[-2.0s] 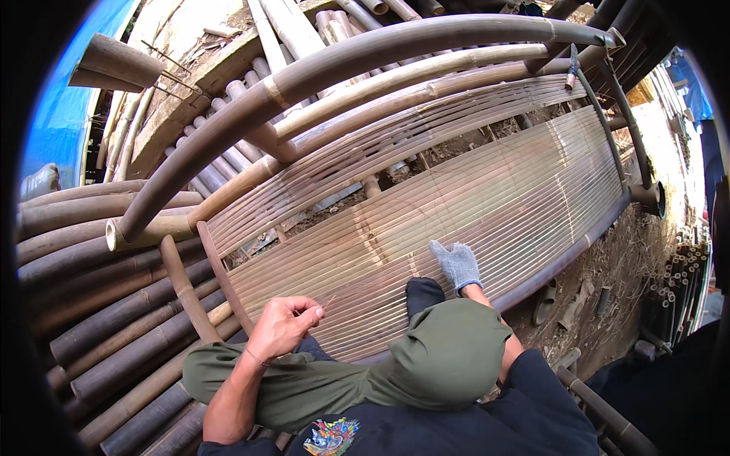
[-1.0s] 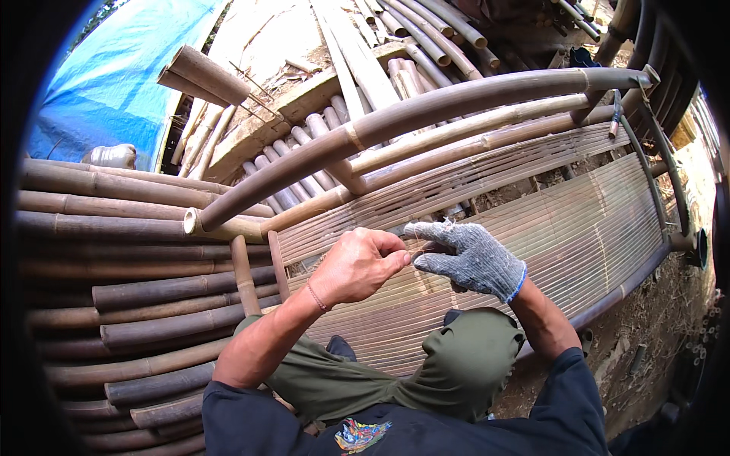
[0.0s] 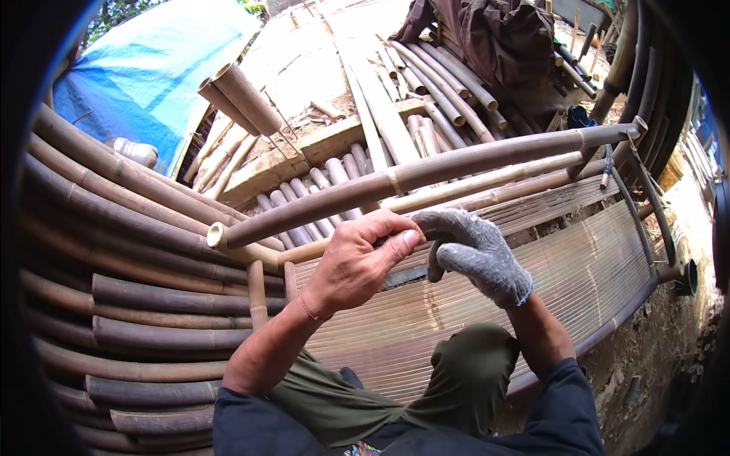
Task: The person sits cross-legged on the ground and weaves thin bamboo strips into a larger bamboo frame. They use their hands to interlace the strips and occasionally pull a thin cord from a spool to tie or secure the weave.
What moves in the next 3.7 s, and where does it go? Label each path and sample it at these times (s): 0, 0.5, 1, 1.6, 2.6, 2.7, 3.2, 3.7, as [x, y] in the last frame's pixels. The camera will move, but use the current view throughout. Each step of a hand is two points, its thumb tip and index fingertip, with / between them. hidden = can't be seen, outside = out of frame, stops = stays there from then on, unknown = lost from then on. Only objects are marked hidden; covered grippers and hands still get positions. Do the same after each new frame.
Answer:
thin reddish-brown binding strip: [424, 236] [411, 237] [411, 224] [425, 225] [422, 232] [419, 237] [419, 235] [421, 230]
left hand: [420, 239]/[423, 242] [408, 237]/[407, 224] [397, 228]/[401, 230] [400, 226]/[401, 229] [403, 233]/[398, 234] [394, 240]/[390, 244] [410, 241]/[413, 235] [413, 236]/[414, 227]
right hand: [433, 242]/[419, 216] [418, 248]/[419, 234] [433, 243]/[434, 211] [437, 230]/[443, 222] [446, 230]/[448, 227] [457, 227]/[458, 224] [424, 241]/[418, 205] [426, 242]/[427, 233]

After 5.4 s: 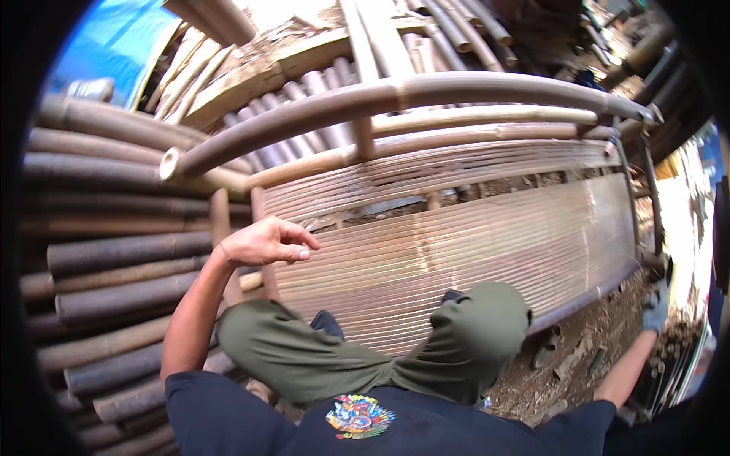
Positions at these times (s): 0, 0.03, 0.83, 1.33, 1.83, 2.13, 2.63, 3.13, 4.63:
thin reddish-brown binding strip: hidden hidden [262, 334] [272, 292] [301, 201] [344, 103] [536, 210] [469, 282] [476, 294]
left hand: [316, 252]/[321, 247] [299, 256]/[305, 247] [266, 329]/[275, 341] unknown
right hand: [660, 287]/[658, 281] [647, 304]/[643, 300] [496, 191]/[490, 177] [214, 254]/[203, 214] [469, 57]/[457, 65] [590, 140]/[580, 145] [543, 224]/[537, 219] [490, 278]/[488, 272] [469, 304]/[465, 318]

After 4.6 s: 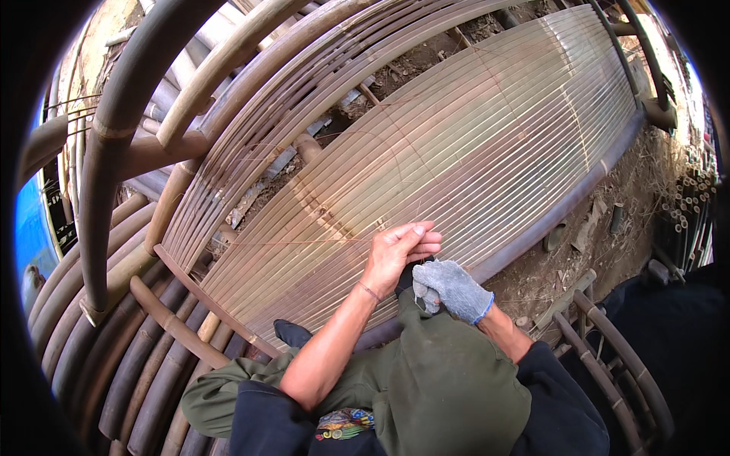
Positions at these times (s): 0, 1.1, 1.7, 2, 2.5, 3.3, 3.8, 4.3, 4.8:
thin reddish-brown binding strip: [424, 253] [412, 226] [404, 143] [431, 171] [467, 278] hidden hidden hidden hidden
left hand: [418, 226]/[428, 224] [421, 237]/[419, 238] [363, 205]/[371, 210] [368, 208]/[377, 212] [395, 286]/[404, 285] unknown
right hand: [419, 272]/[420, 292] [416, 239]/[412, 217] [458, 49]/[470, 57] [562, 114]/[551, 120] [663, 299]/[683, 169] outside/[647, 421] unknown

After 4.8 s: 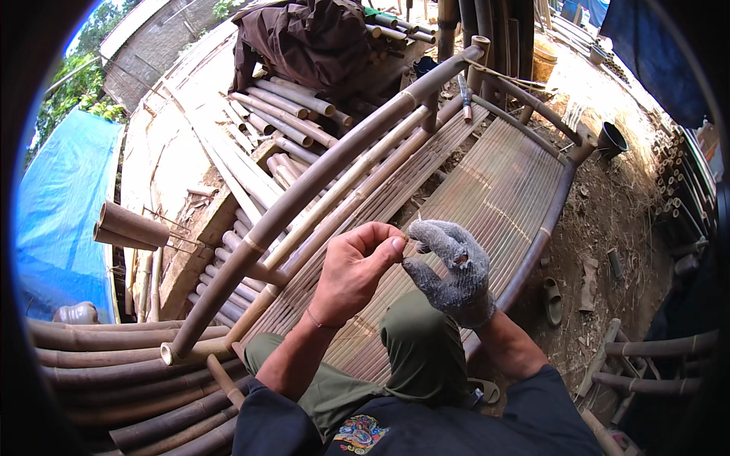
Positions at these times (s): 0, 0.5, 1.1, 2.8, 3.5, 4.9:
left hand: [402, 240]/[405, 243] [404, 258]/[413, 252] [406, 242]/[405, 235] [288, 294]/[290, 291] outside unknown
right hand: [414, 259]/[418, 231] [422, 260]/[422, 251] [419, 250]/[422, 242] [621, 250]/[627, 247] [415, 190]/[405, 180] [206, 299]/[217, 306]

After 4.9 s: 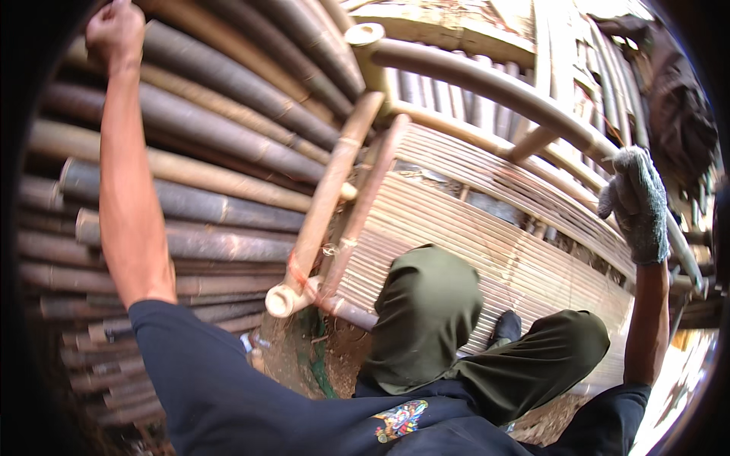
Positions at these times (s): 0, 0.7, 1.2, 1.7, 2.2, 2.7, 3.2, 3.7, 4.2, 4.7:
thin reddish-brown binding strip: [217, 154] [590, 278] [592, 258] [529, 331] [566, 314] [534, 343] [541, 332] [552, 302] [571, 309] [609, 316]
left hand: outside/[123, 10] [581, 300]/[601, 262] [583, 272]/[577, 279] [527, 333]/[517, 337] [585, 269]/[583, 278] [560, 293]/[555, 297] [557, 323]/[550, 325] [549, 298]/[546, 300] [550, 281]/[545, 284] [596, 300]/[589, 301]
right hand: [631, 153]/[614, 160] [592, 300]/[594, 300] [641, 297]/[662, 300] [539, 322]/[540, 313] [537, 355]/[530, 350] [539, 355]/[541, 347] [530, 345]/[530, 342] [580, 337]/[585, 336] [630, 316]/[624, 322] [628, 345]/[625, 334]

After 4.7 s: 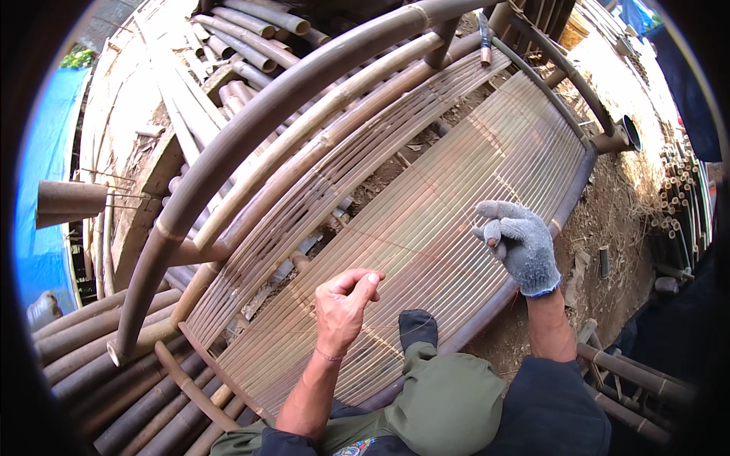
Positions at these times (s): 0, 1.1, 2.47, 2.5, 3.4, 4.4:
thin reddish-brown binding strip: [422, 253] [422, 275] [420, 263] [420, 265] [433, 279] [433, 262]
left hand: [373, 278]/[378, 278] [413, 278]/[410, 275] [414, 267]/[412, 260] [413, 267]/[413, 260] [415, 284]/[422, 276] [426, 270]/[425, 262]
right hand: [506, 220]/[484, 213] [435, 291]/[425, 270] [430, 270]/[432, 258] [430, 270]/[432, 258] [456, 266]/[457, 275] [444, 263]/[442, 256]

